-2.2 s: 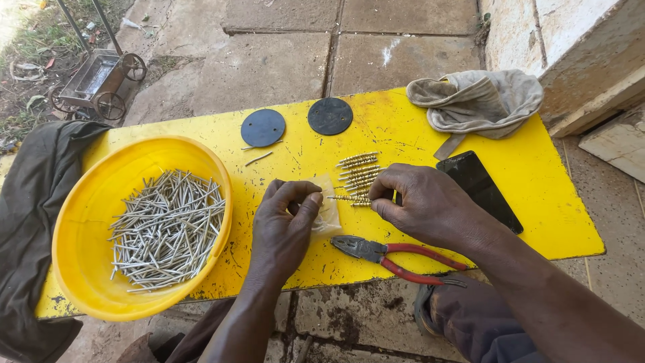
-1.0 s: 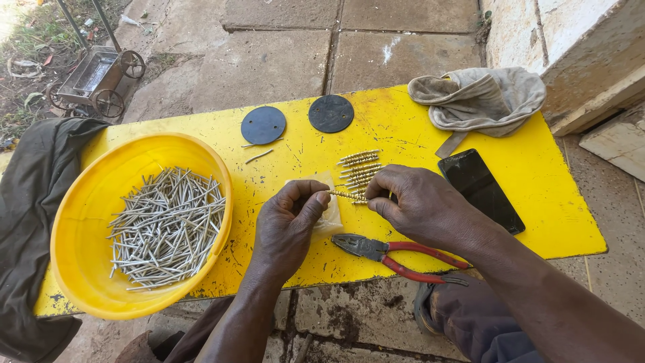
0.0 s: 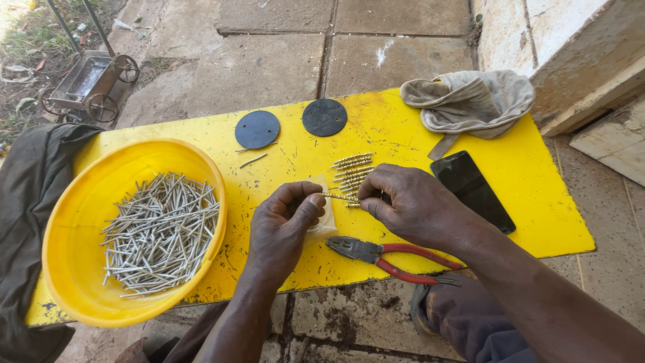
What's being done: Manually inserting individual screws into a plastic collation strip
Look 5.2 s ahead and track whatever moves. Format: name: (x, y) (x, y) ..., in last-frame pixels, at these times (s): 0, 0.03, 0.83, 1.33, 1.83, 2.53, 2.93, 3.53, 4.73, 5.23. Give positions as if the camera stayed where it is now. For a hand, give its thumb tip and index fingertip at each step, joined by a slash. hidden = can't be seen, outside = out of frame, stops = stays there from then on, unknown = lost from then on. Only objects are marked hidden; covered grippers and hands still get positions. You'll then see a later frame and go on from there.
thin metal rod with gold beads: (341, 197) (340, 198) (336, 189) (337, 188) (341, 189) (327, 185) (329, 189) (331, 196) (344, 189) (345, 194)
left hand: (319, 198)/(319, 191) (319, 199)/(319, 192) (316, 198)/(317, 189) (316, 197)/(317, 189) (319, 197)/(320, 187) (300, 195)/(303, 183) (304, 197)/(306, 184) (312, 208)/(315, 199) (316, 192)/(319, 185) (317, 197)/(319, 192)
right hand: (366, 197)/(357, 199) (366, 197)/(357, 199) (460, 166)/(488, 154) (442, 204)/(485, 177) (408, 191)/(417, 169) (359, 183)/(343, 169) (355, 190)/(347, 185) (356, 197)/(348, 193) (375, 191)/(367, 189) (374, 192)/(364, 188)

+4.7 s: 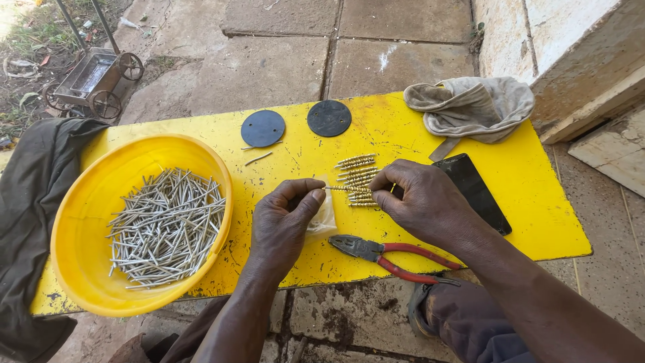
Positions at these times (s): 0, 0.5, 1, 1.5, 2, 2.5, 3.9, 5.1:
left hand: (320, 191)/(323, 183) (321, 196)/(323, 191) (312, 195)/(319, 190) (314, 197)/(320, 192) (317, 210)/(308, 192) (301, 204)/(312, 199) (319, 213)/(316, 205) (320, 190)/(324, 194)

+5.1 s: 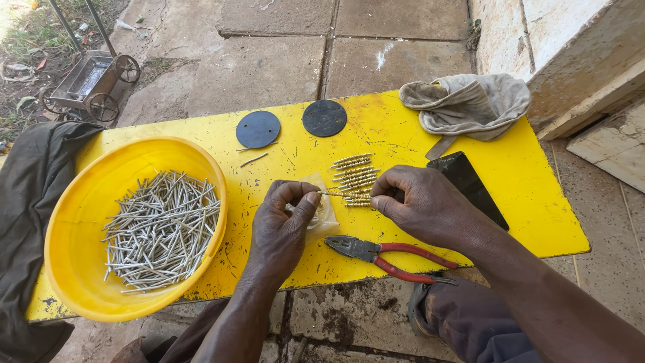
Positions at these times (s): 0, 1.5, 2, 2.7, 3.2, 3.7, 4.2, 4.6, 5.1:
thin metal rod with gold beads: (346, 196) (358, 196) (361, 202) (357, 199) (372, 214) (366, 216) (376, 202) stops
left hand: (315, 191)/(319, 195) (332, 202)/(334, 192) (336, 204)/(339, 197) (330, 206)/(329, 196) (342, 221)/(343, 216) (340, 220)/(337, 218) (342, 213)/(339, 204) (345, 208)/(341, 207) (347, 209)/(344, 208)
right hand: (375, 196)/(370, 197) (392, 195)/(386, 192) (391, 202)/(385, 198) (390, 200)/(383, 196) (402, 210)/(395, 209) (396, 213)/(391, 215) (410, 200)/(404, 198) stops

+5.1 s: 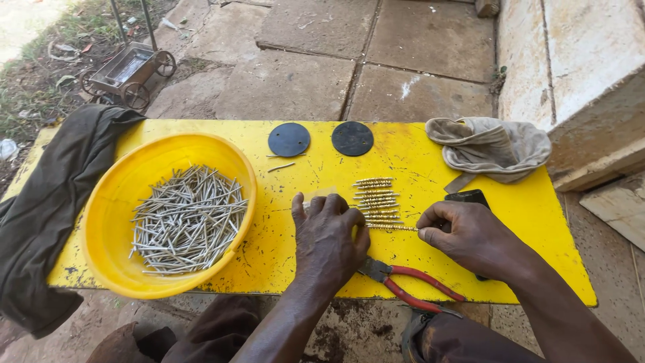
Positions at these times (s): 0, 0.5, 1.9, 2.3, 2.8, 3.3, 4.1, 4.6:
thin metal rod with gold beads: (391, 227) (394, 226) (390, 224) (388, 228) (386, 231) (384, 235) stops
left hand: (363, 226)/(359, 225) (363, 227)/(358, 227) (367, 225)/(359, 220) (363, 232)/(361, 226) (364, 235)/(368, 229) (365, 238)/(368, 231) (358, 239)/(364, 229) (358, 237)/(356, 233)
right hand: (424, 229)/(421, 228) (426, 231)/(423, 234) (421, 223)/(415, 223) (421, 224)/(415, 226) (416, 226)/(412, 228) (416, 228)/(409, 231) (406, 234)/(406, 236) (408, 235)/(410, 239)

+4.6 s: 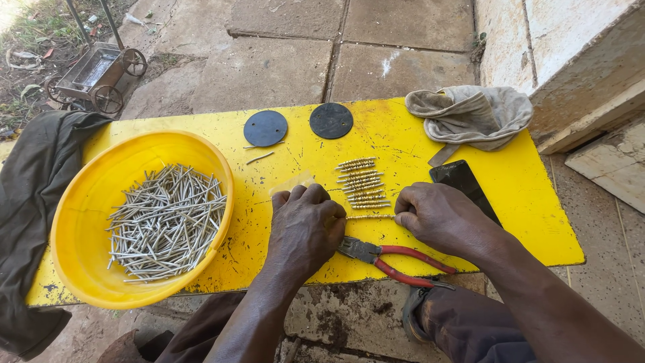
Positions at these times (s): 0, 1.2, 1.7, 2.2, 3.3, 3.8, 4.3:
thin metal rod with gold beads: (369, 217) (369, 213) (368, 214) (369, 214) (369, 207) (367, 205) (368, 201)
left hand: (345, 221)/(344, 217) (344, 219)/(342, 214) (336, 220)/(340, 211) (342, 220)/(341, 217) (343, 217)/(340, 214) (343, 210)/(341, 208) (341, 207)/(341, 205)
right hand: (395, 214)/(398, 217) (397, 211)/(396, 211) (400, 210)/(399, 212) (398, 209)/(397, 212) (396, 200)/(393, 201) stops

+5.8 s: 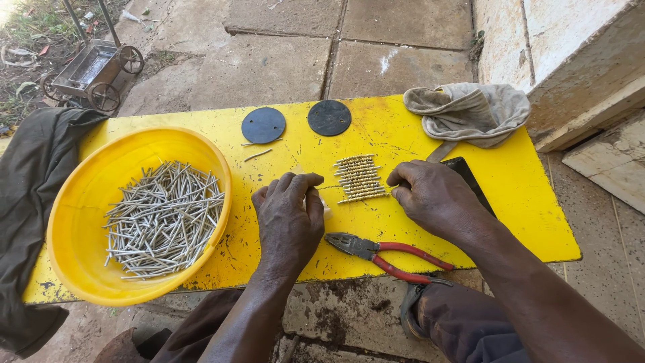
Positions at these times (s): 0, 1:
left hand: (312, 192)/(322, 180) (304, 198)/(293, 195)
right hand: (397, 185)/(388, 181) (323, 184)/(319, 184)

